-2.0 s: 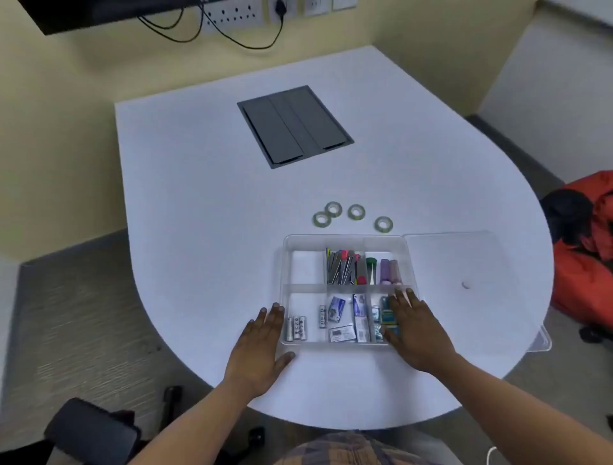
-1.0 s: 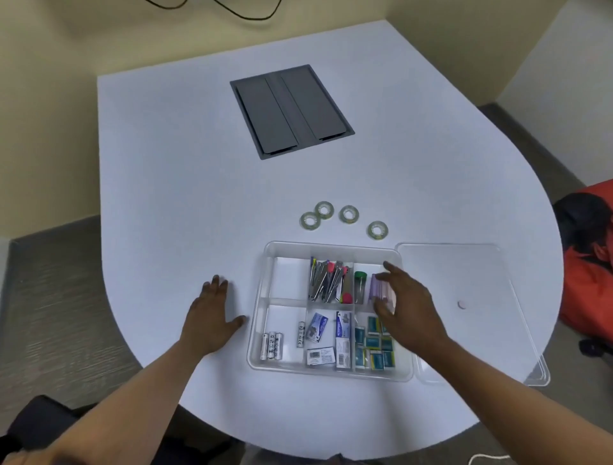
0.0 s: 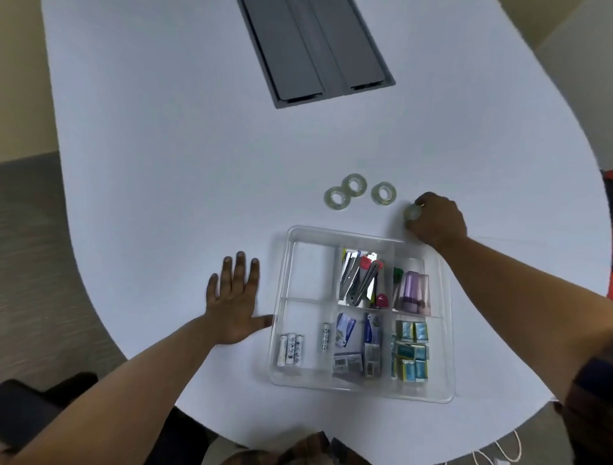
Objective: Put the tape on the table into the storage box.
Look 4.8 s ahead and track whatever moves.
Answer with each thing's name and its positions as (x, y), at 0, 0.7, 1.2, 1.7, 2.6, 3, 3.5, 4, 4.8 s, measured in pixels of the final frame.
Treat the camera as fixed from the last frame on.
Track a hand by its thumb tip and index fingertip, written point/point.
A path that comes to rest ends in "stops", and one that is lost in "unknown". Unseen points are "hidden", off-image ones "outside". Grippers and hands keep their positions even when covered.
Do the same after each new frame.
clear tape roll: (413, 213) (315, 278) (316, 287) stops
clear tape roll: (384, 194) (384, 194) (384, 194) (384, 192) (318, 272) (302, 279) (301, 284) stops
left hand: (276, 316)/(251, 259) (276, 319)/(253, 259) (275, 320)/(253, 260) (274, 320)/(253, 261) (275, 320)/(254, 260) (274, 319)/(253, 259) (274, 316)/(251, 259) (290, 224)/(285, 209) (343, 207)/(335, 187)
right hand: (406, 222)/(417, 205) (321, 284)/(320, 279) (317, 274)/(328, 279) (379, 202)/(388, 176) (308, 288)/(310, 254) (291, 291)/(294, 261) (328, 261)/(329, 247) (367, 249)/(374, 225) (369, 250)/(374, 224)

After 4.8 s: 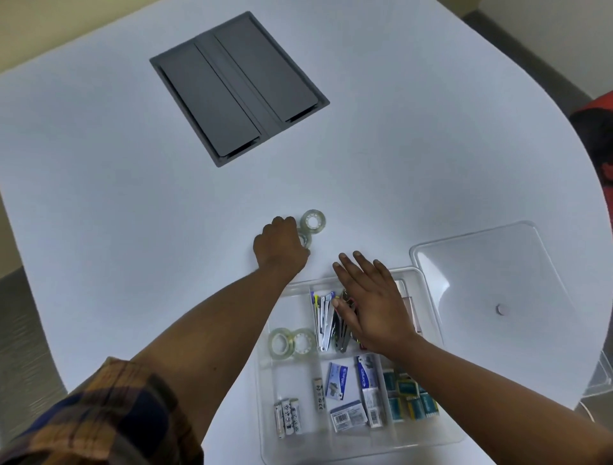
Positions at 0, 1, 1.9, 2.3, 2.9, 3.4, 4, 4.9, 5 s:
clear tape roll: (302, 238) (282, 313) stops
clear tape roll: (313, 221) (313, 221) (313, 221) (313, 221) (313, 225) (288, 293) (296, 323) (301, 319) (300, 317)
left hand: (306, 249)/(293, 230) (282, 333)/(282, 328) (296, 287)/(289, 280) (305, 241)/(315, 220) (310, 235)/(308, 225) (290, 315)/(290, 302) (298, 336)/(295, 317) (258, 379)/(225, 342) (258, 379)/(224, 343)
right hand: (336, 294)/(337, 263) (336, 294)/(337, 263) (337, 293)/(336, 263) (338, 293)/(337, 263) (337, 292)/(336, 263) (334, 297)/(338, 262) (335, 362)/(326, 352) (306, 337)/(296, 313) (306, 335)/(297, 310)

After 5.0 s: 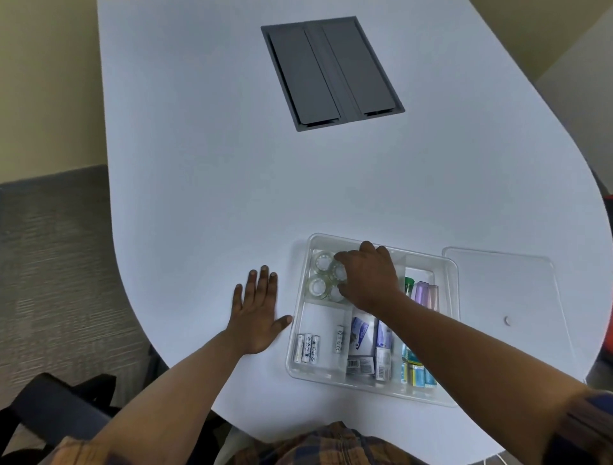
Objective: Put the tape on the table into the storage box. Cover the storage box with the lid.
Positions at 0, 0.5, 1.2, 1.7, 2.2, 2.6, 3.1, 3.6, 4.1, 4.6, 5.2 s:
clear tape roll: (318, 287) (318, 287) (318, 287) (332, 282) (334, 289) (332, 290) (327, 288) (337, 287) stops
clear tape roll: (339, 271) (323, 261) (323, 258) (323, 258) (323, 258) (323, 258) (323, 258) (326, 266) (339, 264) stops
left hand: (288, 313)/(267, 273) (289, 313)/(269, 273) (289, 313)/(269, 273) (289, 313)/(269, 273) (289, 313)/(269, 273) (289, 313)/(269, 273) (289, 313)/(268, 273) (289, 313)/(269, 274) (288, 312)/(268, 272) (315, 280)/(308, 251) (434, 328)/(450, 298)
right hand: (343, 286)/(340, 264) (341, 282)/(333, 274) (319, 273)/(332, 262) (337, 267)/(338, 259) (347, 277)/(344, 273) (338, 283)/(344, 278) (327, 283)/(338, 274) (336, 290)/(330, 267) (340, 295)/(335, 266) (479, 328)/(479, 314) (472, 400)/(475, 401)

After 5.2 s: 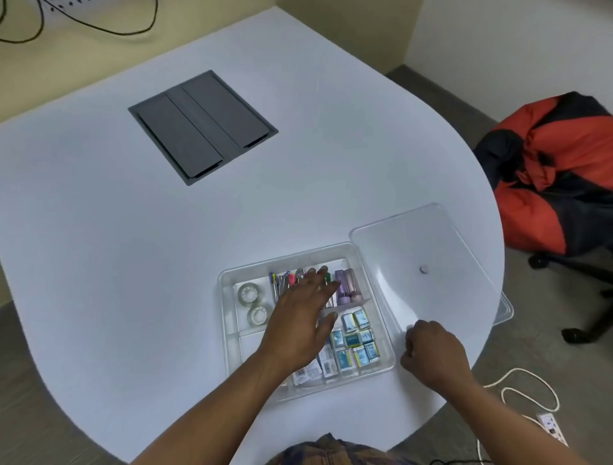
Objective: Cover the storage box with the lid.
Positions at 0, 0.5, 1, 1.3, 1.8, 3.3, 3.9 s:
clear plastic lid: (426, 273) (412, 205) (311, 204) (283, 230) (297, 287) (300, 293) (297, 287)
clear compartment storage box: (302, 320) (302, 320) (302, 320) (302, 320) (302, 320) (301, 300) (296, 293)
left hand: (333, 311)/(337, 279) (309, 275)/(307, 241) (211, 212)/(208, 199) (173, 234)/(179, 235) (210, 284)/(195, 269) (236, 313)/(217, 268) (241, 372)/(228, 285)
right hand: (410, 356)/(412, 355) (470, 253)/(469, 244) (431, 165)/(444, 150) (388, 176)/(391, 148) (361, 265)/(367, 239) (350, 323)/(341, 247) (370, 332)/(335, 261)

